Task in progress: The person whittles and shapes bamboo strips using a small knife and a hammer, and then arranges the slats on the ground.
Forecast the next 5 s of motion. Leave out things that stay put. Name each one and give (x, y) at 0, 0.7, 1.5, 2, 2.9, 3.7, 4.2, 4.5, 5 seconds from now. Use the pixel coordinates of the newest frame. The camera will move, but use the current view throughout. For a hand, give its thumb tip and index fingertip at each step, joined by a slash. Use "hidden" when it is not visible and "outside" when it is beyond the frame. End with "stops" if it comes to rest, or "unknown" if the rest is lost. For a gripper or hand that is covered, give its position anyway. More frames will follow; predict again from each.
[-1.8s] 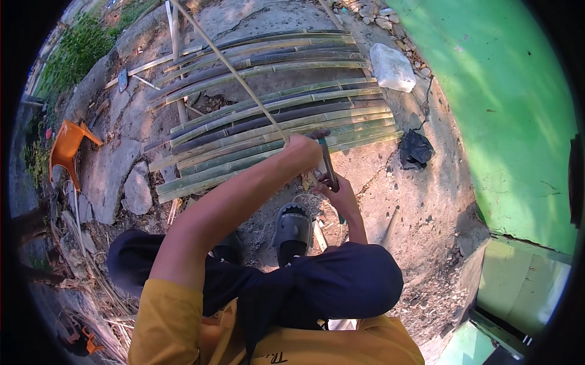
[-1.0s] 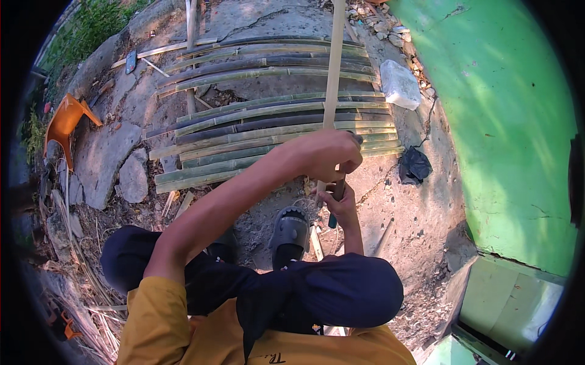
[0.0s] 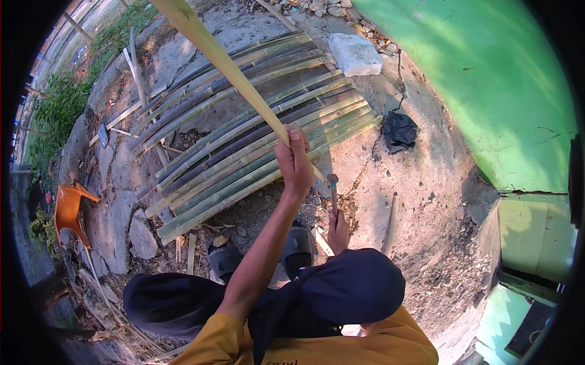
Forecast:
long bamboo strip with dark outer skin and pale inner side: (256, 100) (242, 140) (235, 156) (237, 154) (214, 164) (186, 189) (212, 199) stops
hammer with teal-trimmed handle: (335, 201) (331, 200) (339, 196) (329, 202) (335, 196) (336, 197) (354, 190) (359, 180) (355, 175)
left hand: (292, 128)/(298, 142) (280, 145)/(287, 157) (284, 160)/(289, 167) (278, 158)/(285, 166) (249, 162)/(262, 170) (195, 173)/(212, 189) (171, 196)/(186, 205) (169, 193)/(186, 204) (166, 194)/(183, 205)
right hand: (333, 210)/(332, 209) (329, 209)/(331, 211) (331, 207)/(332, 209) (330, 208)/(333, 208) (330, 206)/(333, 208) (333, 207)/(332, 214) (344, 197)/(341, 196) (335, 189)/(343, 176) (333, 184)/(338, 177)

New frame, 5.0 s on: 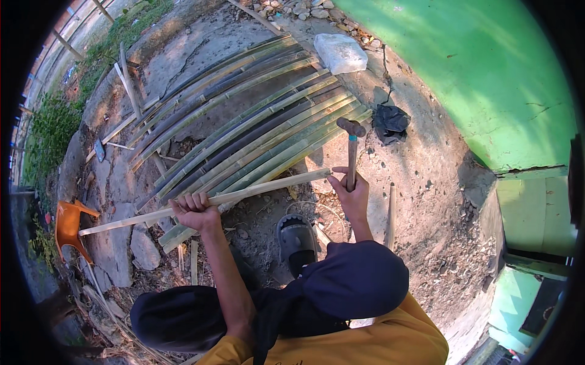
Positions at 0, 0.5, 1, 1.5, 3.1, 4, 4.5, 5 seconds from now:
long bamboo strip with dark outer skin and pale inner side: (213, 201) (212, 201) (183, 216) (188, 227) (226, 231) (226, 240) stops
hammer with teal-trimmed handle: (352, 166) (349, 165) (343, 176) (339, 183) (333, 186) (337, 195) (329, 197) (329, 200)
left hand: (168, 198)/(185, 208) (166, 198)/(183, 209) (177, 198)/(200, 211) (225, 218)/(221, 209) (279, 195)/(271, 187) (267, 211)/(261, 211) (274, 209)/(268, 208) (277, 209)/(272, 206)
right hand: (331, 177)/(336, 170) (330, 175)/(333, 172) (330, 174)/(332, 172) (326, 176)/(328, 175) (325, 186)/(325, 191) (333, 198)/(332, 207) (327, 203)/(326, 205) (329, 204)/(324, 204)

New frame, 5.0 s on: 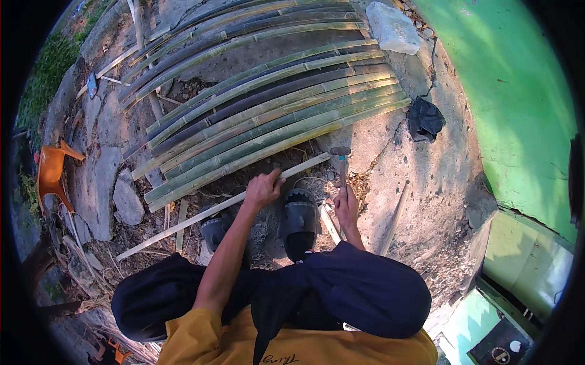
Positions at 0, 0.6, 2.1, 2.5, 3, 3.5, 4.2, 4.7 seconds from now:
long bamboo strip with dark outer skin and pale inner side: (225, 204) (223, 204) (220, 208) (222, 205) (221, 206) (224, 215) (233, 215) (234, 213)
hammer with teal-trimmed handle: (343, 181) (365, 174) (338, 186) (341, 181) (359, 177) (361, 177) (352, 175) (349, 177)
right hand: (342, 186)/(336, 184) (364, 178)/(353, 179) (339, 193)/(341, 194) (339, 191)/(342, 193) (350, 188)/(352, 188) (354, 184)/(351, 189) (349, 182)/(347, 187) (345, 184)/(342, 187)

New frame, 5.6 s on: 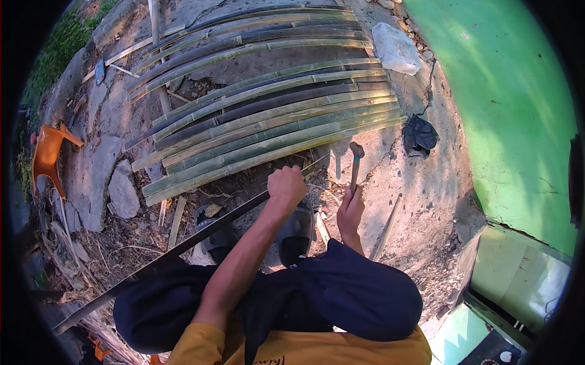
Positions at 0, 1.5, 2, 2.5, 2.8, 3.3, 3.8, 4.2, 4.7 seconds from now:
long bamboo strip with dark outer skin and pale inner side: (229, 218) (243, 237) (241, 212) (233, 204) (234, 211) (185, 209) (159, 206) (123, 217) (100, 233)
hammer with teal-trimmed handle: (354, 180) (356, 180) (341, 179) (336, 183) (339, 184) (354, 190) (336, 204) stops
left hand: (299, 176)/(293, 173) (301, 184)/(297, 183) (320, 167)/(316, 164) (311, 170)/(308, 166) (314, 170)/(306, 164) (269, 177)/(262, 172) (250, 189)/(241, 176) (206, 199)/(202, 187) (158, 202)/(160, 189)
right hand: (347, 187)/(349, 186) (349, 184)/(348, 187) (337, 185)/(338, 186) (331, 189)/(333, 190) (333, 186)/(337, 187) (347, 192)/(341, 198) (342, 193)/(346, 188) (328, 157)/(327, 153) (317, 164)/(315, 162)

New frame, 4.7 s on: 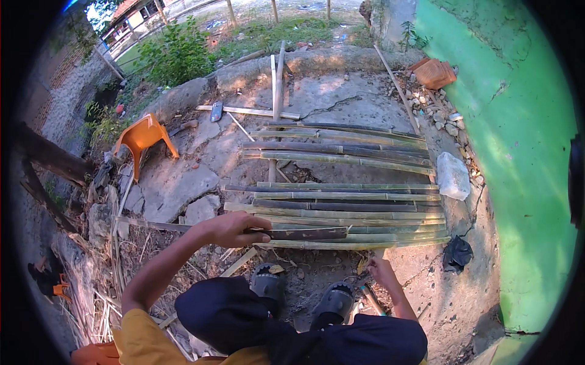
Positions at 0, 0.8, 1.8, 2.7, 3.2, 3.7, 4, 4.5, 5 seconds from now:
long bamboo strip with dark outer skin and pale inner side: (206, 230) (196, 258) (208, 226) (242, 232) (295, 261) (269, 263) (269, 263) (267, 263) (265, 265)
left hand: (270, 237)/(271, 231) (258, 254)/(261, 243) (210, 233)/(211, 229) (242, 235)/(244, 235) (298, 261)/(292, 265) (298, 267)/(292, 269) stops
right hand: (372, 265)/(370, 263) (271, 224)/(265, 225) (379, 263)/(375, 260) (427, 292)/(436, 289) (368, 248)/(363, 236) (363, 258)/(360, 250) (371, 252)/(364, 246) (387, 255)/(389, 245) (353, 265)/(353, 255)

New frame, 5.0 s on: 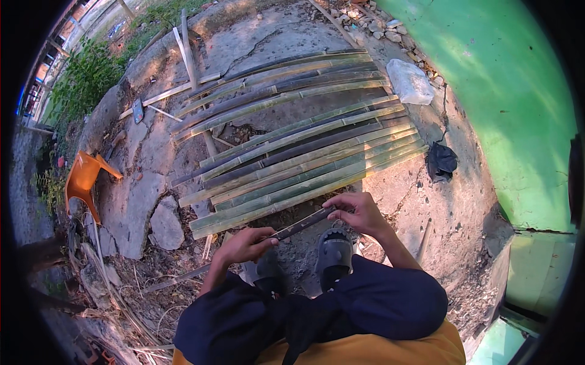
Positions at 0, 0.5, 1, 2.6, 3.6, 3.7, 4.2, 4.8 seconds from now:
long bamboo strip with dark outer skin and pale inner side: (238, 255) (233, 260) (227, 263) (297, 152) (343, 182) (339, 181) (281, 155) (285, 118)
left hand: (276, 239)/(270, 243) (273, 254)/(271, 237) (252, 254)/(248, 251) (275, 205)/(276, 197) (199, 274)/(196, 267) (193, 268)/(190, 262) (166, 215)/(162, 213) (177, 158)/(175, 160)
right hand: (331, 214)/(326, 202) (340, 212)/(337, 205) (339, 211)/(334, 201) (299, 252)/(294, 246) (446, 117)/(449, 110) (449, 121)/(451, 115) (430, 147)/(427, 140) (405, 171)/(400, 164)

